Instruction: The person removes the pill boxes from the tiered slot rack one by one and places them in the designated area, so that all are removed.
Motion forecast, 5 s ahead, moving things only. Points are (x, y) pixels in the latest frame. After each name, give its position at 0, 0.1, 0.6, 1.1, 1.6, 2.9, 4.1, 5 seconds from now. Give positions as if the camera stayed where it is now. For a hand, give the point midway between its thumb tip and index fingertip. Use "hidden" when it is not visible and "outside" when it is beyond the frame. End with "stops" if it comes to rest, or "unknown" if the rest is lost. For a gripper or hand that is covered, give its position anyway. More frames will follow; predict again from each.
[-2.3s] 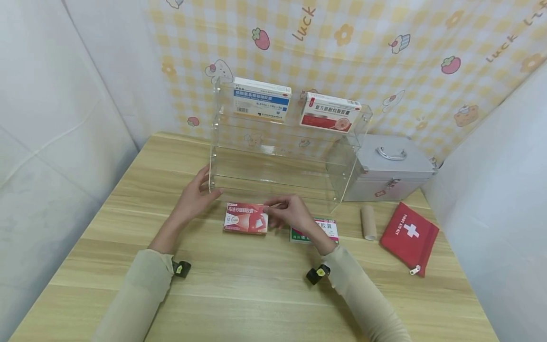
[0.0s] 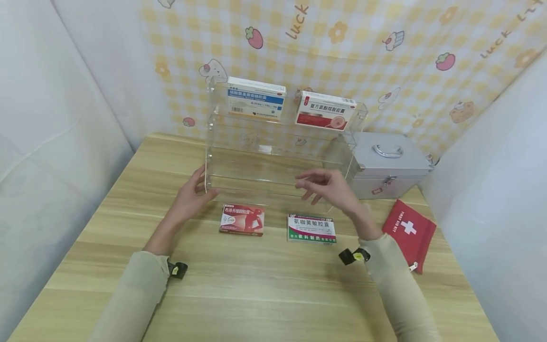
right hand: (297, 182) (304, 173) (326, 141) (347, 113) (358, 102) (360, 95) (353, 102) (349, 106)

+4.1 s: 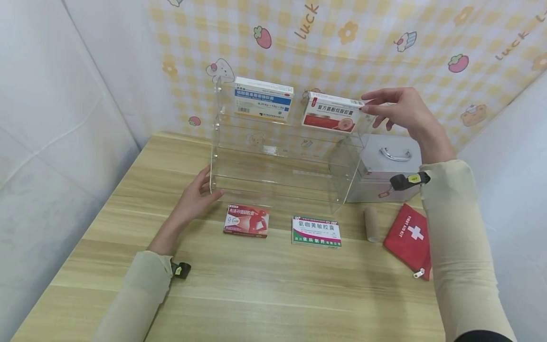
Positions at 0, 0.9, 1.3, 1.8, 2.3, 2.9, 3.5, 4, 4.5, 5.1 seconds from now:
white and red pill box: (332, 113) (329, 113) (331, 112) (337, 107) (339, 104) (344, 94) (349, 82) (350, 85) (350, 98) (348, 111)
right hand: (362, 104) (358, 107) (358, 106) (365, 101) (366, 95) (373, 86) (382, 76) (384, 79) (384, 86) (380, 100)

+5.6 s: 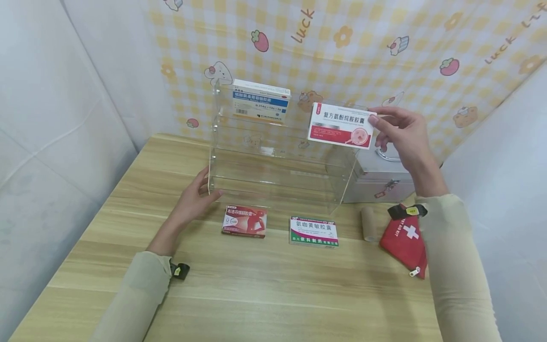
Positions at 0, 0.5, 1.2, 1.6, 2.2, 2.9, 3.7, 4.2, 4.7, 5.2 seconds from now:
white and red pill box: (342, 126) (341, 139) (335, 166) (331, 181) (329, 210) (322, 239) (321, 264) stops
right hand: (371, 114) (369, 127) (362, 153) (356, 170) (353, 200) (344, 229) (340, 253) (338, 255) (337, 255) (341, 250)

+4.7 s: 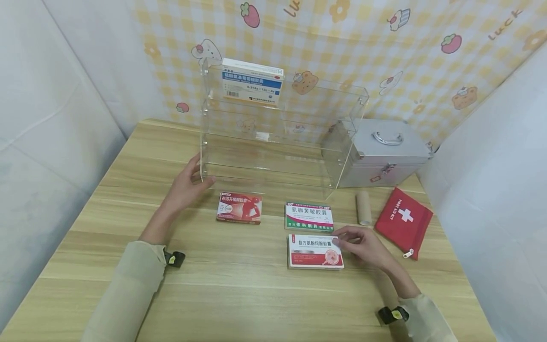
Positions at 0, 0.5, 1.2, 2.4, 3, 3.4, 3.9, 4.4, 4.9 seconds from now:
right hand: (332, 242) (337, 237) (336, 182) (291, 73) (282, 66) (275, 69) (273, 72) stops

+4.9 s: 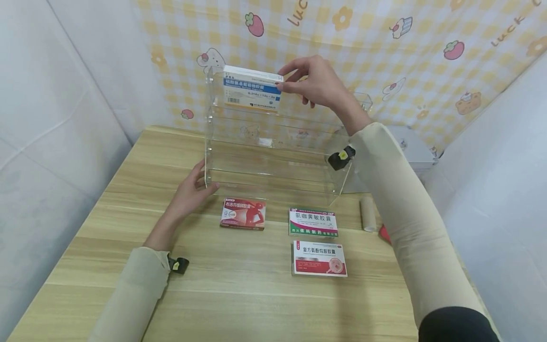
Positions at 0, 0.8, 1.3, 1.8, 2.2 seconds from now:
white and blue pill box: (253, 89) (252, 89) (253, 85) (256, 75) (257, 65)
right hand: (275, 80) (275, 81) (277, 76) (281, 66) (285, 55)

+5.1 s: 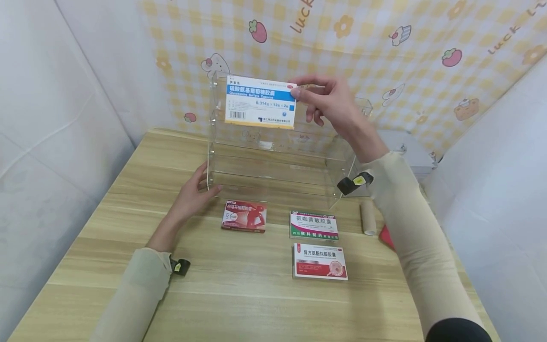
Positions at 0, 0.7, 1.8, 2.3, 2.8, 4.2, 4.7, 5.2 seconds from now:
white and blue pill box: (261, 103) (257, 120) (254, 141) (250, 151) (249, 160) (247, 197) (249, 205) (247, 218)
right hand: (290, 87) (286, 108) (282, 128) (277, 137) (276, 148) (272, 185) (272, 195) (270, 205)

